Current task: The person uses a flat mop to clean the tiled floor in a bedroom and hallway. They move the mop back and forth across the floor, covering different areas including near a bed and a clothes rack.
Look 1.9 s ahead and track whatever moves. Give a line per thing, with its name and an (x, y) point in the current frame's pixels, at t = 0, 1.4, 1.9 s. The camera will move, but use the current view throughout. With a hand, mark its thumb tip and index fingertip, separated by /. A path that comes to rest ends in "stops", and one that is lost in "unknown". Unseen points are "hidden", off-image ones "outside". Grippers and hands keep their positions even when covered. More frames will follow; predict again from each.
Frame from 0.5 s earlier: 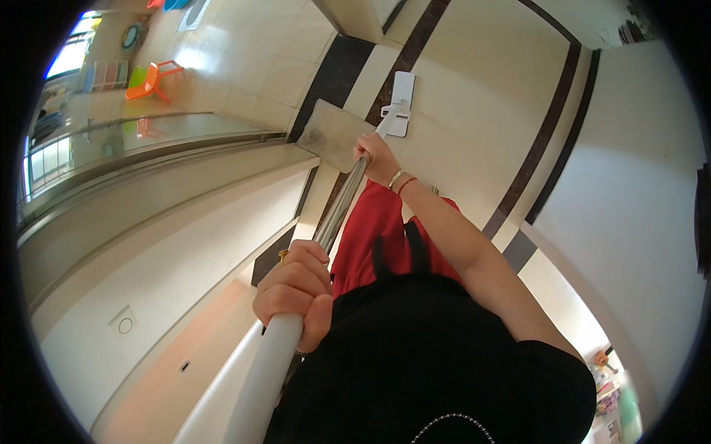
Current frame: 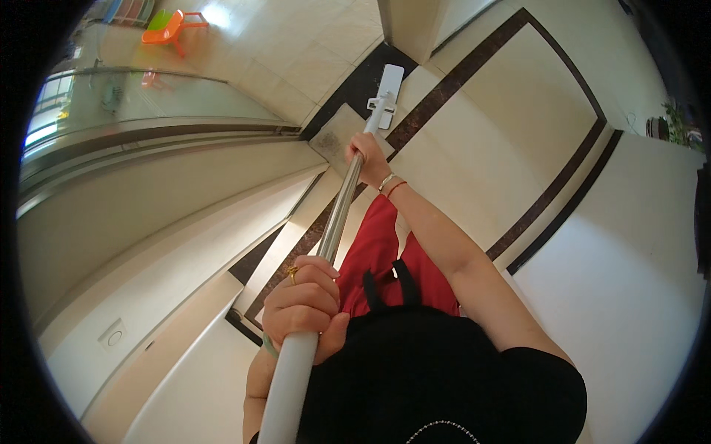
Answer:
white flat mop with metal pole: (351, 182) (286, 69) outside
left hand: (346, 309)/(325, 324) (260, 78)/(236, 91) outside
right hand: (348, 150)/(355, 153) (298, 66)/(308, 66) outside

